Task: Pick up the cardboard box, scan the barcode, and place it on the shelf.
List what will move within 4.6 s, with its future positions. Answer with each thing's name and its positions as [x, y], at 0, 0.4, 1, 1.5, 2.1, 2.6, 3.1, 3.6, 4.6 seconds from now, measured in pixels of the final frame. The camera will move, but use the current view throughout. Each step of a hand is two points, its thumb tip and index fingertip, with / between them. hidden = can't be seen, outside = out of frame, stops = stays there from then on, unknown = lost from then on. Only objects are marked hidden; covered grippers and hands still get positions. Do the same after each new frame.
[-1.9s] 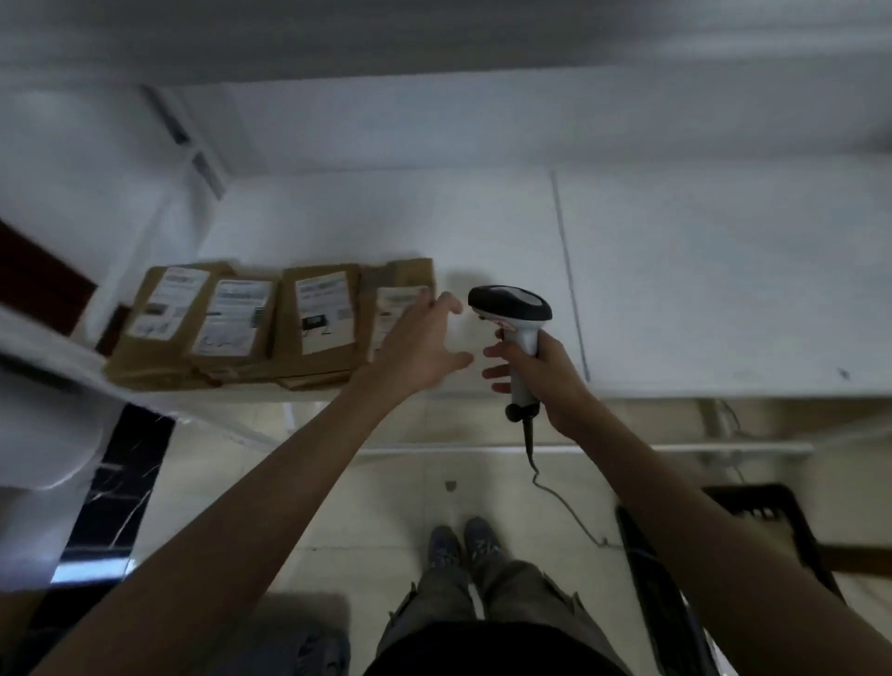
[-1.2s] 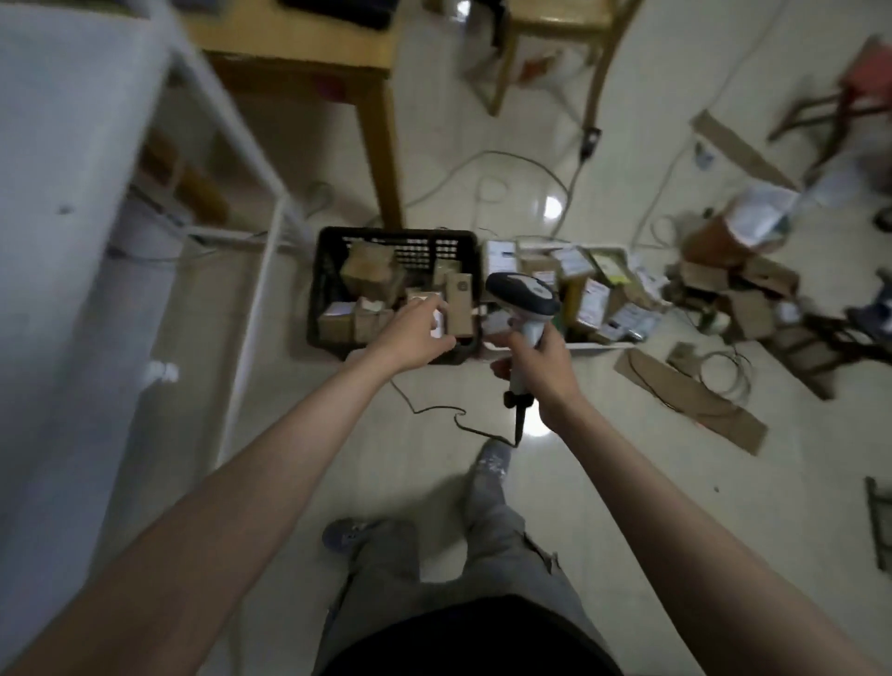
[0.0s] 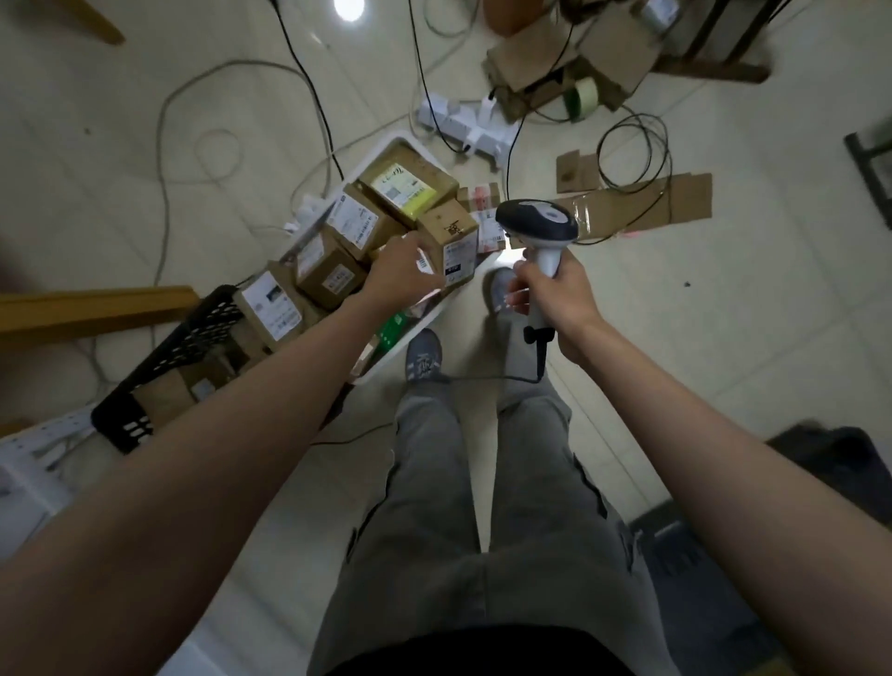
handheld barcode scanner: [541, 243] [534, 224] [529, 221] [532, 200] [424, 138] [157, 349] [72, 398] outside outside
cardboard box with white label marked 4-3-5: [450, 240] [452, 243] [445, 238] [445, 217] [328, 239] [101, 392] [57, 447] outside outside
left hand: [443, 277]/[430, 252] [462, 249]/[429, 201] [450, 244]/[423, 204] [449, 223]/[409, 187] [304, 266]/[223, 259] outside outside outside outside
right hand: [521, 265]/[525, 260] [524, 242]/[523, 239] [518, 235]/[518, 233] [520, 221]/[521, 217] [431, 194]/[424, 184] [207, 404]/[182, 365] [161, 440]/[134, 399] outside outside

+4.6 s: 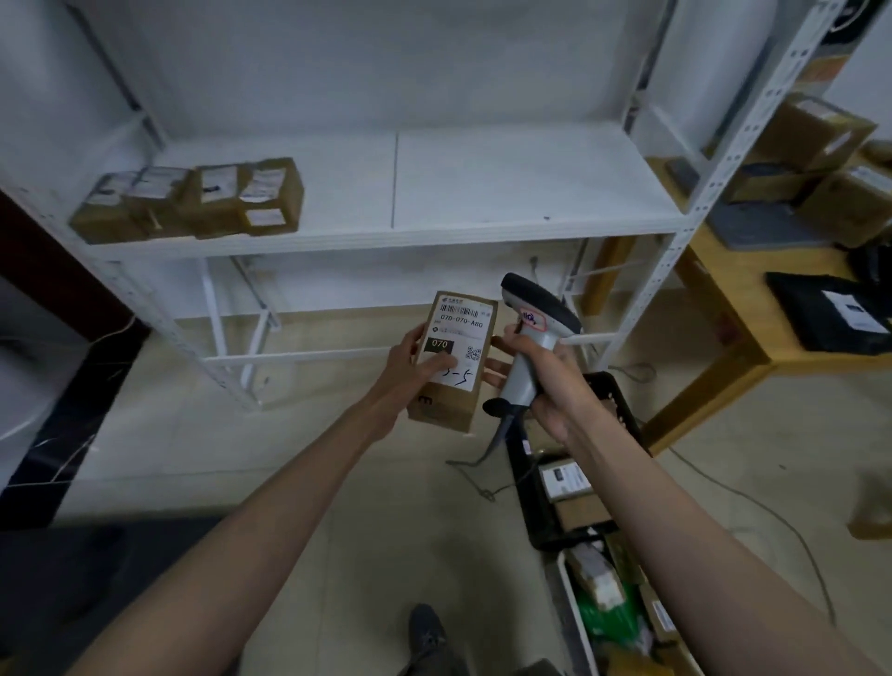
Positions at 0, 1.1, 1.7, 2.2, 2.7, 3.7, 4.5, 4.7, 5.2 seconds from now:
handheld barcode scanner: [534, 328] [357, 150] [330, 155] [406, 172] [607, 381] outside outside outside outside
cardboard box with white label marked 4-3-5: [453, 358] [324, 188] [313, 193] stops
small yellow-taped box with red-marked label: [630, 663] [630, 663] [630, 663] [630, 663] [630, 663] [630, 663] outside outside [647, 675]
left hand: [456, 356]/[436, 326] [336, 209]/[314, 172] [315, 200]/[283, 164] [380, 190]/[377, 164] [554, 374]/[562, 366] [741, 658]/[737, 650] outside/[640, 651] outside/[633, 647] outside/[633, 647]
right hand: [501, 341]/[502, 335] [345, 167]/[343, 164] [317, 171]/[320, 169] [389, 187]/[390, 179] [572, 380]/[584, 377] outside outside outside outside

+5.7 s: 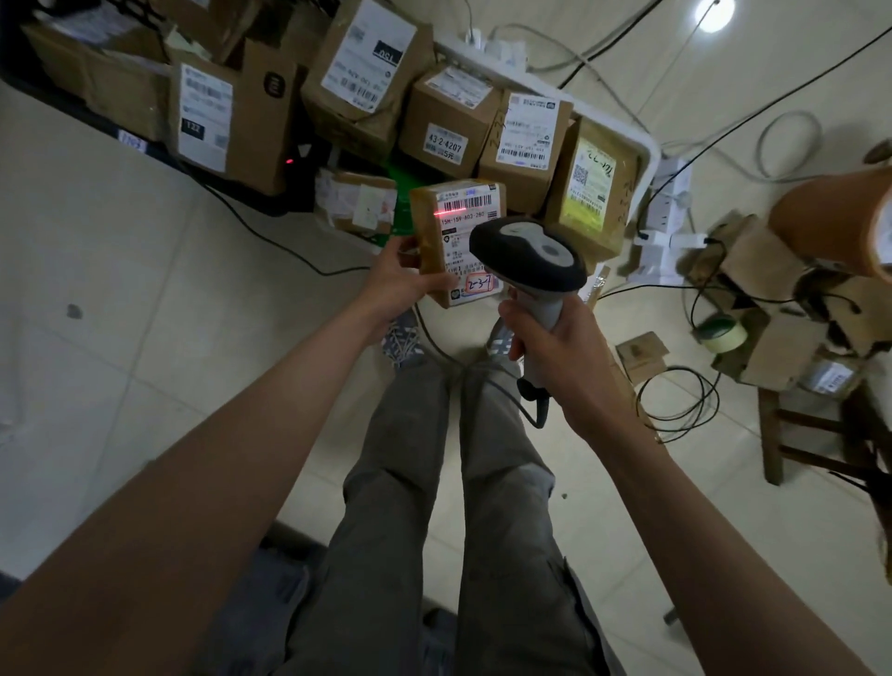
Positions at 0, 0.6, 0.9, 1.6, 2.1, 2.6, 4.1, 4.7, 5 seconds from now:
handheld barcode scanner: [531, 275] [368, 158] hidden hidden hidden hidden hidden hidden hidden
small yellow-taped box with red-marked label: [459, 241] [307, 194] outside hidden hidden hidden hidden hidden hidden
left hand: [458, 281]/[424, 243] [308, 269]/[262, 204] outside unknown
right hand: [508, 303]/[517, 293] [346, 243]/[347, 229] unknown

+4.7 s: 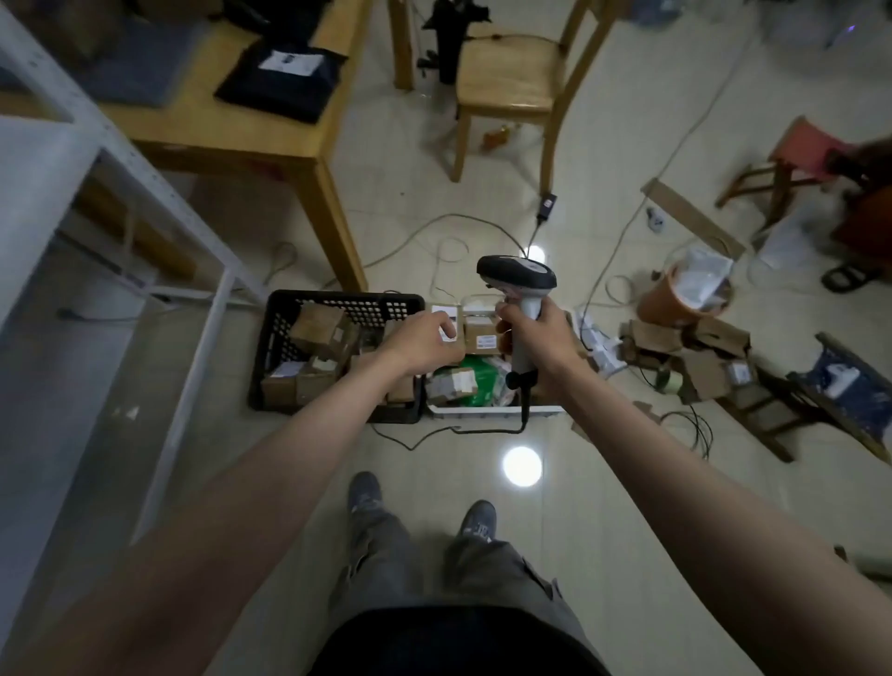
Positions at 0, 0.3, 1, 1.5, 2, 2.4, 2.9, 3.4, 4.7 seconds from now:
handheld barcode scanner: [520, 290] [598, 293] [664, 306] [624, 337] [598, 338] [605, 341] [619, 337] [562, 286] [449, 362]
cardboard box with yellow-green label: hidden hidden [567, 330] [567, 330] [562, 331] [569, 334] [572, 334] [511, 349] [345, 476]
left hand: [463, 353]/[454, 338] [527, 339]/[518, 329] [603, 325]/[598, 329] [578, 343]/[563, 347] [556, 348]/[545, 351] [564, 339]/[554, 347] [565, 345]/[550, 343] [483, 349]/[473, 343] [315, 454]/[285, 468]
right hand: [503, 310]/[506, 304] [582, 306]/[587, 301] [650, 316]/[649, 320] [617, 343]/[614, 346] [591, 344]/[589, 345] [599, 346]/[599, 346] [615, 347]/[611, 346] [567, 305]/[566, 305] [476, 369]/[446, 366]

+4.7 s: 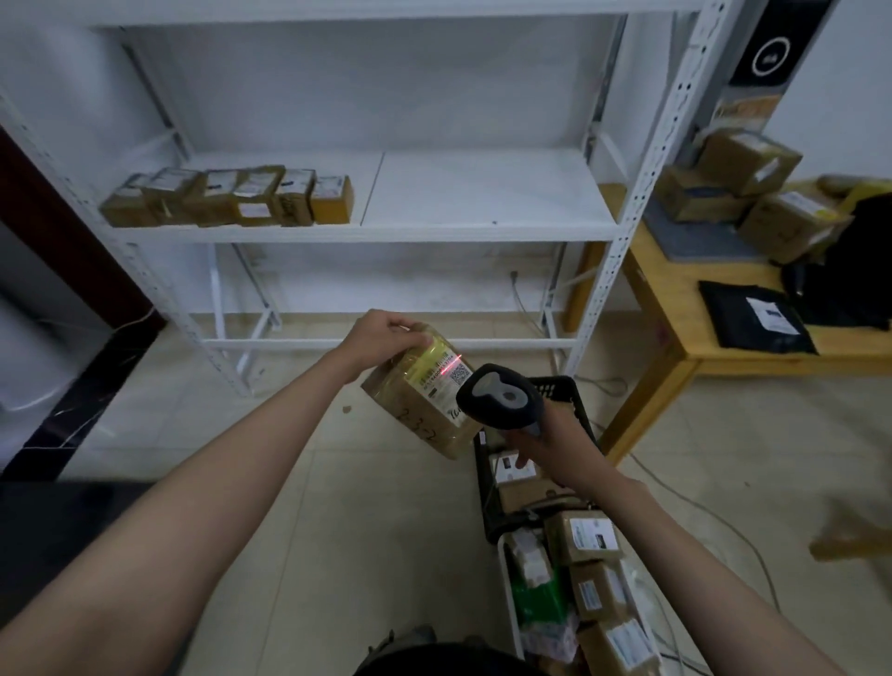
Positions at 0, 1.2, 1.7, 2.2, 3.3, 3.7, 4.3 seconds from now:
handheld barcode scanner: [503, 406] [397, 185] [407, 176] [393, 182] [460, 249] [499, 371] outside
cardboard box with yellow-green label: [425, 390] [357, 226] [384, 189] [368, 194] [372, 204] stops
left hand: [433, 337]/[425, 328] [313, 213]/[322, 227] [361, 192]/[365, 201] [356, 206]/[355, 212] [417, 258]/[415, 257] [462, 356]/[465, 353] [557, 630]/[554, 622]
right hand: [503, 426]/[501, 408] [387, 193]/[384, 181] [396, 179]/[399, 179] [383, 188]/[385, 185] [445, 251]/[450, 258] [483, 371]/[484, 371] outside

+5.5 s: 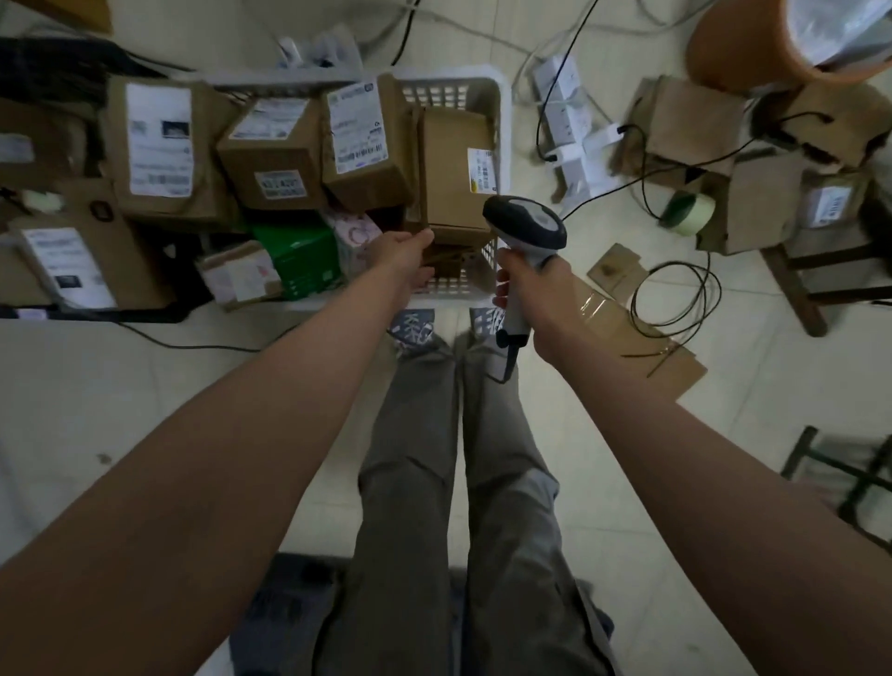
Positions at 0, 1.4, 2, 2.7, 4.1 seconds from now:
flat cardboard box with small label: [454, 174] outside hidden hidden hidden
left hand: [432, 231]/[418, 238] outside unknown

